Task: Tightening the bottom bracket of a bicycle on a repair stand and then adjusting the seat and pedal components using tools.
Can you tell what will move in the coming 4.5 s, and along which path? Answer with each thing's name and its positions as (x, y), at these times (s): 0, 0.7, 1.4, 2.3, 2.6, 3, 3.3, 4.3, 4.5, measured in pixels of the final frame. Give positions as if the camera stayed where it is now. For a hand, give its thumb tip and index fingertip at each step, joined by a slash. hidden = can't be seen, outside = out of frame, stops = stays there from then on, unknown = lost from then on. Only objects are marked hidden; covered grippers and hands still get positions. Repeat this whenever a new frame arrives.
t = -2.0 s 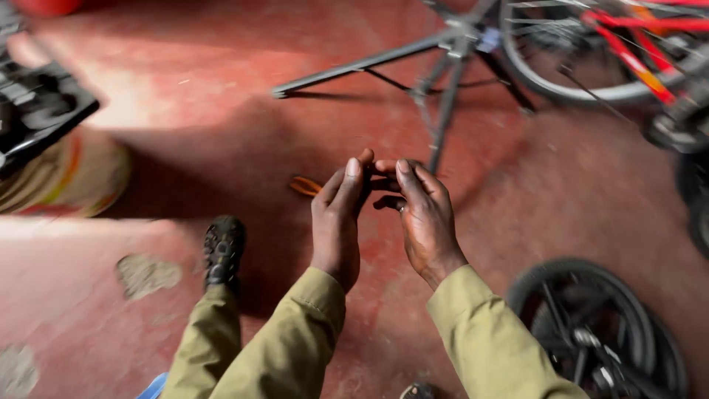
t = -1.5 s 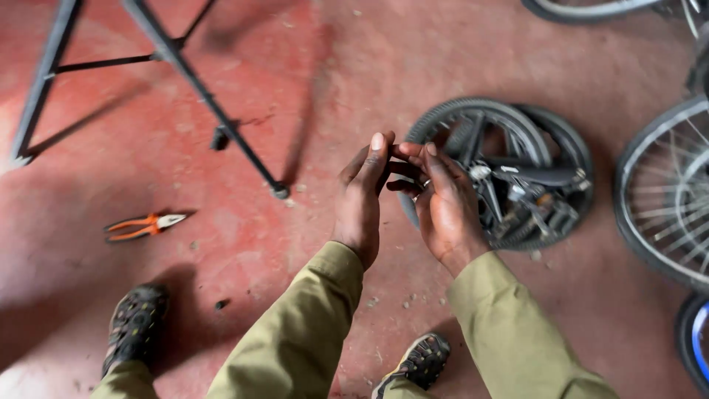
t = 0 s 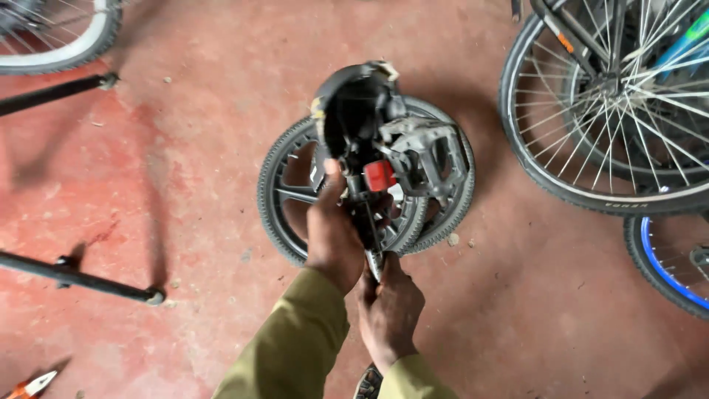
black bicycle saddle with seatpost: (354, 122) outside outside outside outside outside outside hidden hidden
pair of black bicycle pedals: (423, 155) outside hidden outside outside outside outside hidden hidden
orange-handled pliers: (27, 389) (27, 389) (27, 389) (27, 389) (36, 380) outside outside outside hidden
left hand: (338, 161)/(317, 146) outside outside outside outside outside outside unknown
right hand: (367, 267)/(377, 268) outside outside outside outside/(27, 376) outside outside unknown

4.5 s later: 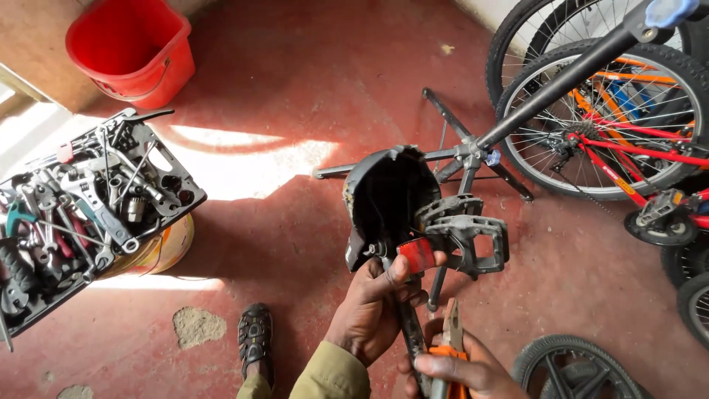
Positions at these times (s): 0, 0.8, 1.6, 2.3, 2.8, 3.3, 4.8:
black bicycle saddle with seatpost: (390, 208) (394, 212) (396, 205) (403, 227) (415, 217) (438, 198) (421, 271)
pair of black bicycle pedals: (463, 235) (453, 235) (456, 216) (478, 205) (485, 199) (500, 187) (459, 219)
orange-handled pliers: (449, 355) (435, 348) (502, 277) (454, 286) (482, 289) (485, 278) (461, 279)
left hand: (406, 258)/(435, 253) (412, 232)/(419, 263) (419, 228)/(425, 213) (428, 306)/(472, 290) unknown
right hand: (423, 351)/(420, 333) (407, 345)/(433, 310) (500, 294)/(479, 220) (459, 298)/(427, 276) (481, 295)/(444, 294) (476, 272)/(451, 281) (454, 292)/(470, 295)

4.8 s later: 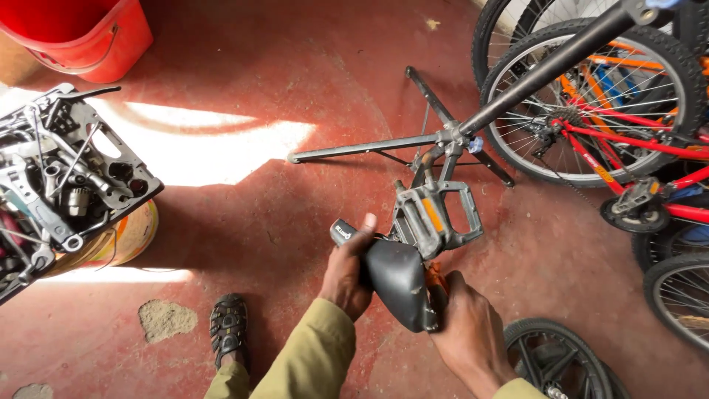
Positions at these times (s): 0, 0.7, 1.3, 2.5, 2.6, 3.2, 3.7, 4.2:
black bicycle saddle with seatpost: (393, 275) (401, 281) (383, 296) (372, 302) (378, 297) (409, 266) (409, 266) hidden
pair of black bicycle pedals: (435, 218) (442, 224) (410, 245) (422, 248) (419, 246) (432, 239) (448, 224) (414, 238)
orange-handled pliers: (435, 280) (442, 287) (422, 294) (479, 243) (473, 250) (490, 238) (506, 227) (473, 248)
left hand: (375, 216)/(377, 233) (392, 230)/(374, 237) (367, 251)/(359, 253) (356, 258)/(331, 269) (361, 253)/(341, 265) (438, 215)/(414, 211) (435, 208)/(431, 224) (432, 230)/(410, 205)
right hand: (428, 296)/(444, 298) (433, 309)/(436, 315) (422, 306)/(431, 305) (428, 232)/(443, 242) (431, 235)/(442, 250) (450, 220)/(457, 237) (469, 212)/(480, 226) (455, 218)/(452, 251)

